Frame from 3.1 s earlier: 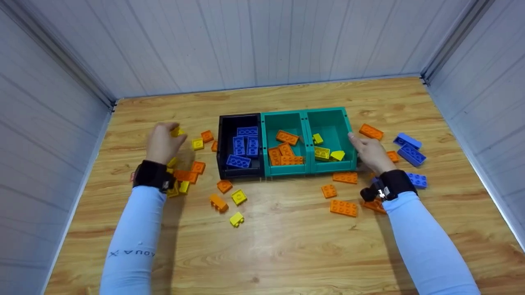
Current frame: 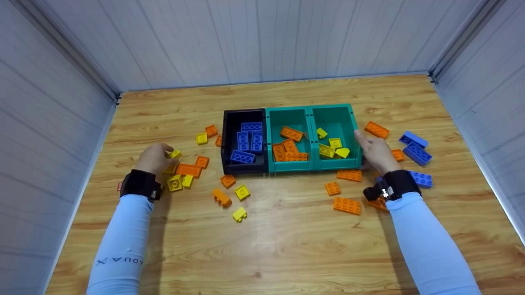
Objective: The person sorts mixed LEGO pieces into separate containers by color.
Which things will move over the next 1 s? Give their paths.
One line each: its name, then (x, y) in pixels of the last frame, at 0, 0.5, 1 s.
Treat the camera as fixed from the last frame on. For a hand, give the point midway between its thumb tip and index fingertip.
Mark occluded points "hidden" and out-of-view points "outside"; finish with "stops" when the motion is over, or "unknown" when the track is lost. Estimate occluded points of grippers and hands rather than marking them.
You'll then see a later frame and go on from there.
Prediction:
small yellow brick: (174, 153) (179, 149) (262, 115)
left hand: (173, 154) (180, 150) (261, 118)

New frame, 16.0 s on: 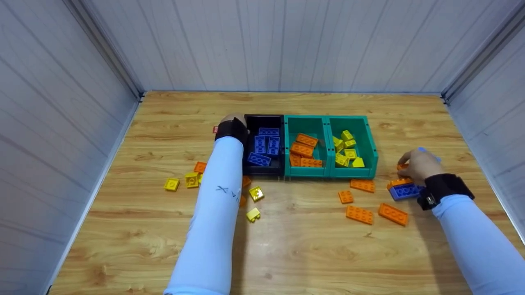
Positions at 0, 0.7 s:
small orange brick: (402, 167) (385, 133)
right hand: (396, 168) (376, 133)

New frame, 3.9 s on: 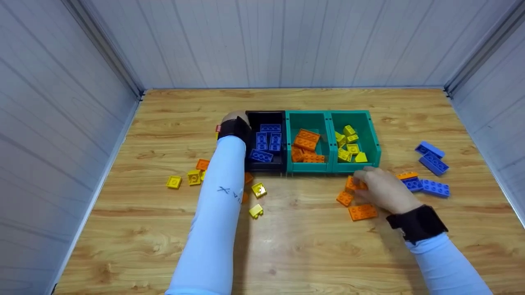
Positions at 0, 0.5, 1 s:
long orange brick: (355, 184) (315, 135) (304, 130)
right hand: (350, 188) (312, 139) (300, 128)

